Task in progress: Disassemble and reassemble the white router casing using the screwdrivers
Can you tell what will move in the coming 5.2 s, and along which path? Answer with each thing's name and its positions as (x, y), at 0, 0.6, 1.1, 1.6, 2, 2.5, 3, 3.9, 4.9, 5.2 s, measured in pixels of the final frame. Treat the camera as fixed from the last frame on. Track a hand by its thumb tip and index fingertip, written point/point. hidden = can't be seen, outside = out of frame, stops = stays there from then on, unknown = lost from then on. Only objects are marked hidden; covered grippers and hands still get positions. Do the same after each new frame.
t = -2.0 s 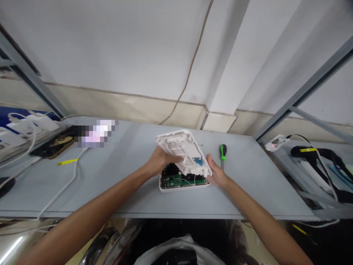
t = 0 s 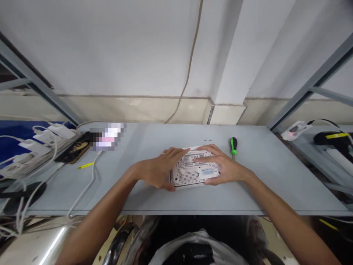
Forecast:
white router cover: (195, 169) (196, 160) stops
white router base with circuit board: (194, 185) (195, 175) stops
left hand: (177, 193)/(192, 149) (175, 174)/(184, 147) (177, 176)/(186, 150) (183, 141)/(186, 138) (186, 143)/(189, 145) stops
right hand: (206, 184)/(193, 162) (206, 172)/(201, 152) (208, 170)/(198, 151) (218, 135)/(214, 136) (213, 143)/(202, 141) (216, 143)/(212, 147) (216, 141)/(213, 146) (230, 129)/(233, 126) (226, 132)/(228, 129) (225, 130)/(226, 130)

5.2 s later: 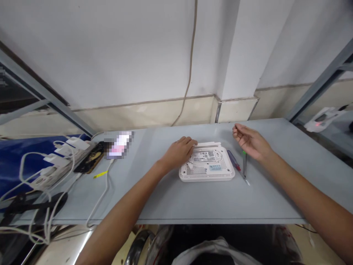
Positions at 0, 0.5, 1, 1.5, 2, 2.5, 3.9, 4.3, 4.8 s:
left hand: (193, 146)/(197, 146) (194, 145)/(197, 145) (194, 145)/(198, 145) (195, 145)/(198, 144) (194, 146)/(197, 146) (194, 146)/(197, 146) (192, 154)/(197, 146) stops
right hand: (237, 127)/(237, 126) (233, 128)/(234, 129) (224, 142)/(225, 143) (222, 151)/(223, 150) (221, 152)/(220, 150) (227, 127)/(227, 126) (189, 171)/(187, 175) (187, 172)/(187, 173) (187, 171)/(186, 171)

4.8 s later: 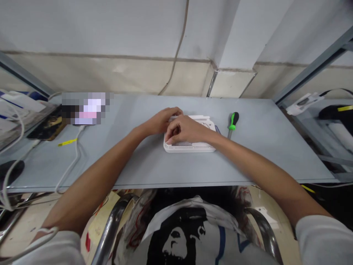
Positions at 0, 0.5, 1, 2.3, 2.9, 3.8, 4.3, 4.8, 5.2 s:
green and black screwdriver: (232, 127) (232, 127) (232, 127) (237, 126) (245, 82) (244, 86) (242, 88) (245, 77) (245, 79)
left hand: (176, 127)/(181, 121) (175, 128)/(181, 122) (173, 129)/(180, 123) (180, 121)/(180, 121) stops
right hand: (167, 145)/(166, 145) (167, 147)/(167, 146) (167, 148)/(167, 149) (226, 117)/(230, 118) (240, 75)/(238, 72) (231, 84)/(227, 76) (239, 79)/(215, 81) (258, 49)/(251, 79) (221, 76)/(209, 67)

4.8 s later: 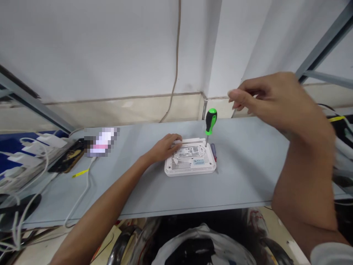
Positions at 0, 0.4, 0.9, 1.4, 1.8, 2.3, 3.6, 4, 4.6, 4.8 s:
green and black screwdriver: (209, 129) (208, 132) (210, 137) (205, 134) (210, 132) (211, 132) (206, 135) stops
right hand: (226, 97)/(230, 112) (205, 114)/(197, 107) (208, 112)/(210, 106) (213, 111)/(202, 105) (214, 112)/(202, 108) (204, 119)/(204, 109) (208, 107)/(213, 107) (197, 117)/(204, 113) (210, 118)/(193, 118) (210, 120)/(199, 119)

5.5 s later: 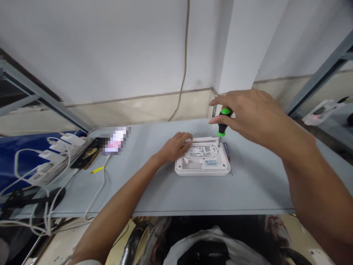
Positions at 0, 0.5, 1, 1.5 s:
right hand: (213, 119)/(210, 108) (224, 120)/(212, 121) (219, 119)/(217, 123) (218, 119)/(218, 124)

